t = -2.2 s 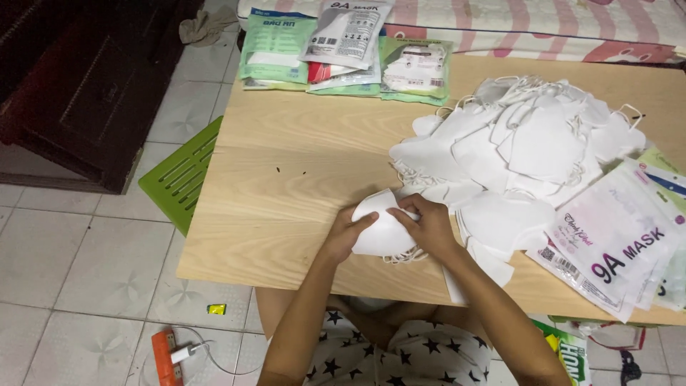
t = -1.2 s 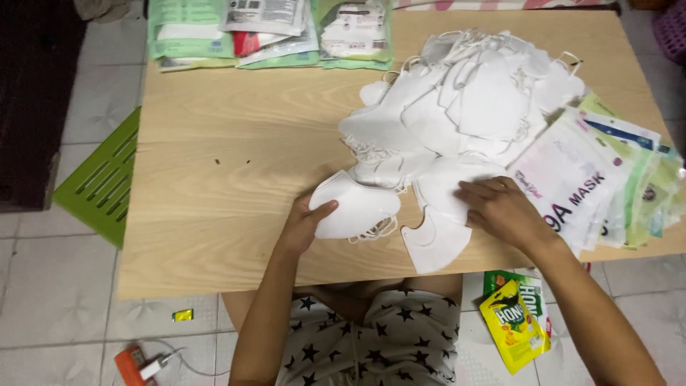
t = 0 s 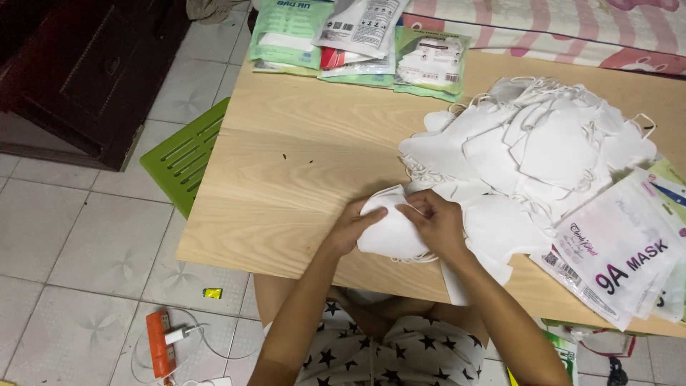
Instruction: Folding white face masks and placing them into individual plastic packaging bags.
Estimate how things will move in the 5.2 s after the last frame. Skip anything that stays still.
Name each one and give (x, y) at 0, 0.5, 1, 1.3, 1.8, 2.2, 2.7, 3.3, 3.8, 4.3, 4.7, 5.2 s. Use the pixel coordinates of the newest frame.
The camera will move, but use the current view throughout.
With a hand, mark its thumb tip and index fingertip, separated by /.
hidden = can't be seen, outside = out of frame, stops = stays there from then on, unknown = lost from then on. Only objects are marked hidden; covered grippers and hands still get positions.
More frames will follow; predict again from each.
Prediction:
stack of white face masks: (390, 227) (402, 224) (401, 224) (402, 224) (381, 217) (392, 228) (409, 225) stops
white face mask: (498, 223) (498, 223) (503, 221) (535, 210) (398, 226) (394, 229) hidden hidden hidden hidden hidden hidden
white face mask: hidden hidden hidden hidden (506, 225) (506, 225) (509, 221) (516, 217) (515, 219) (529, 224) (516, 223) (533, 248)
left hand: (381, 210)/(386, 207) (388, 216)/(390, 207) (388, 214)/(389, 206) (383, 217)/(387, 205) (376, 204)/(383, 204) (389, 217)/(392, 212) stops
right hand: (402, 210)/(408, 201) (463, 229)/(461, 216) (517, 253)/(512, 234) (565, 226)/(569, 215) (414, 226)/(415, 206) (403, 229)/(409, 185) (528, 256)/(519, 230) (524, 249)/(531, 231) (531, 252)/(536, 239) (565, 247)/(557, 236) (541, 258)/(540, 249) (569, 244)/(572, 238)

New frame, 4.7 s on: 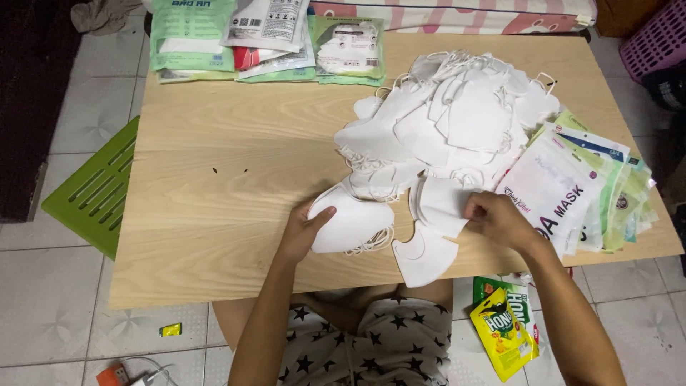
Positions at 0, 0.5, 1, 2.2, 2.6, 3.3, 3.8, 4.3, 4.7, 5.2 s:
stack of white face masks: (348, 221) (348, 222) (346, 221) (335, 229) (336, 224) (333, 229) (337, 235) (318, 221) (308, 229) (308, 237)
white face mask: (446, 202) (463, 222) (441, 207) (343, 232) (336, 226) hidden hidden hidden hidden hidden
white face mask: hidden hidden (442, 182) (442, 182) (442, 182) (442, 182) (442, 182) (441, 184) (390, 212) (310, 237)
left hand: (331, 212)/(333, 202) (330, 214)/(332, 201) (331, 211)/(332, 208) (334, 218)/(333, 208) (335, 219)/(332, 210) (345, 233)/(346, 215) (326, 240)/(329, 230) (305, 222)/(299, 210) (295, 232)/(290, 218) (300, 239)/(300, 223)
right hand: (472, 229)/(470, 220) (492, 212)/(494, 206) (461, 218)/(463, 211) (359, 218)/(354, 197) (354, 221)/(354, 196) (342, 231)/(348, 208) (353, 240)/(367, 227) (446, 214)/(443, 184) (414, 223)/(415, 207) (322, 234)/(324, 224)

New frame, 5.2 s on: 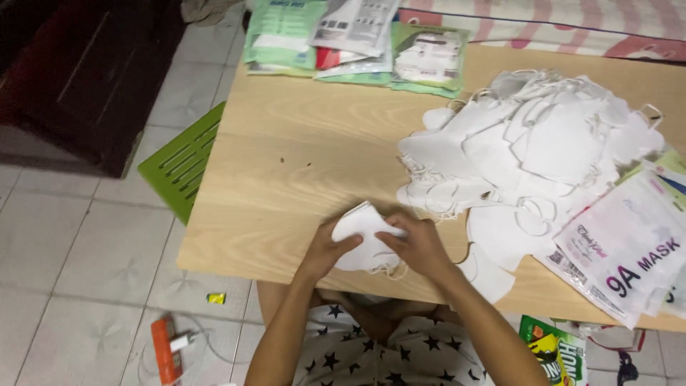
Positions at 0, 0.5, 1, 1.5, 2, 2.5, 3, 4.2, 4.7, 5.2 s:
stack of white face masks: (366, 238) (379, 242) (387, 247) (399, 251) (391, 235) (394, 243) (391, 241) (383, 258) (379, 238) (386, 252)
white face mask: (509, 227) (509, 227) (509, 227) (509, 227) (509, 227) (529, 236) (551, 224) (418, 238) (397, 268) (389, 254)
left hand: (357, 239)/(360, 223) (357, 243)/(360, 233) (386, 249)/(393, 236) (382, 242)/(384, 243) (376, 236)/(374, 227) (375, 240)/(375, 231) (372, 242)/(371, 234) (383, 243)/(378, 210) (372, 229)/(374, 211) (378, 240)/(379, 222)
right hand: (380, 238)/(384, 228) (405, 242)/(420, 205) (402, 242)/(406, 228) (413, 258)/(423, 248) (512, 247)/(509, 227) (560, 251)/(550, 243) (574, 242)/(578, 233) (444, 240)/(443, 241) (421, 256)/(412, 253) (408, 249)/(411, 241)

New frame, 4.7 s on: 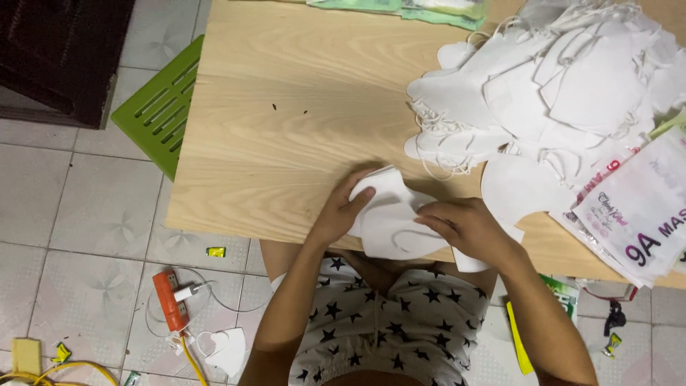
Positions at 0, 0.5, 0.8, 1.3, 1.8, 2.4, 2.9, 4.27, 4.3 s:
stack of white face masks: (382, 197) (389, 212) (400, 209) (400, 209) (397, 178) (413, 62) (411, 86) (408, 130) (408, 130)
white face mask: (401, 229) (394, 215) hidden hidden hidden hidden hidden hidden hidden
left hand: (373, 188)/(376, 167) (380, 200)/(381, 180) (389, 209)/(398, 192) (391, 210)/(403, 193) (385, 172)/(382, 151) (361, 20)/(382, 7) (362, 29)/(375, 1) (419, 67)/(414, 75) (419, 67)/(414, 76)
right hand: (427, 216)/(417, 214) (413, 209)/(416, 200) (405, 218)/(419, 183) (411, 208)/(420, 191) (416, 190)/(420, 173) (415, 82)/(424, 58) (405, 104)/(417, 71) (427, 98)/(426, 95) (428, 97)/(432, 86)

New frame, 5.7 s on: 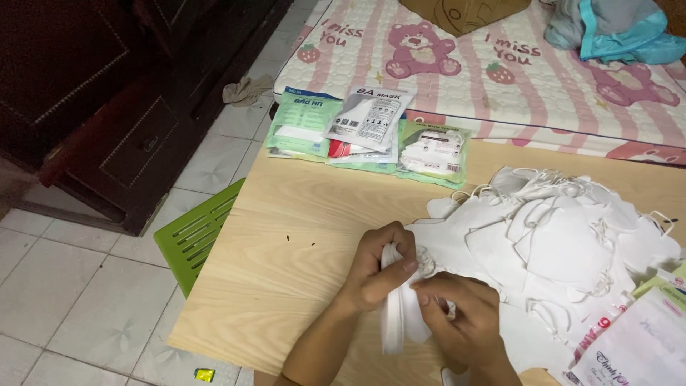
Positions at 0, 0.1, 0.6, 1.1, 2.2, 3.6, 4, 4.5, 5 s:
stack of white face masks: (401, 306) (402, 306) (403, 304) (403, 304) (400, 304) (397, 313) (403, 318) stops
left hand: (409, 268)/(403, 264) (414, 265)/(408, 262) (414, 265)/(405, 264) (406, 266)/(400, 264) (404, 265)/(399, 265) (391, 269)/(397, 273) (401, 277)/(402, 277) (408, 281)/(407, 278) (404, 273)/(407, 272)
right hand: (420, 296)/(418, 289) (422, 303)/(414, 294) (411, 312)/(412, 301) (418, 300)/(426, 280) (409, 319)/(409, 313) (412, 319)/(432, 319) (418, 337)/(409, 323) (413, 323)/(419, 319) (425, 318)/(409, 309)

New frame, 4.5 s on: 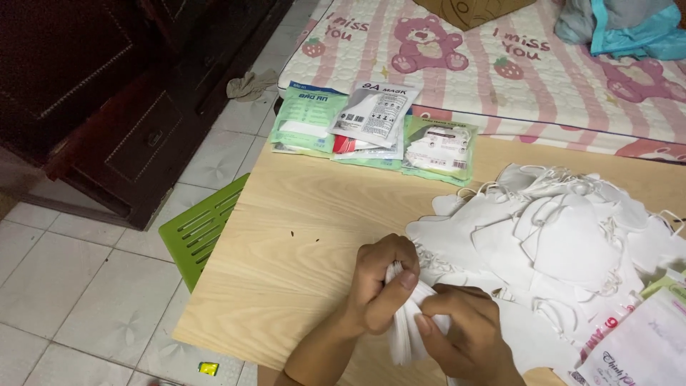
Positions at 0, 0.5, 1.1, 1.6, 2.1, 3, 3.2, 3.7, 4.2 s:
left hand: (411, 281)/(411, 278) (408, 272)/(410, 272) (406, 270)/(411, 264) (403, 269)/(410, 262) (407, 267)/(412, 254) (408, 268)/(411, 253) (407, 268)/(410, 251) stops
right hand: (417, 323)/(423, 319) (428, 318)/(412, 309) (411, 329)/(415, 308) (413, 325)/(413, 310) (423, 322)/(411, 306) (413, 322)/(418, 309) (415, 319)/(427, 307) (408, 328)/(409, 311) (409, 317)/(420, 305)

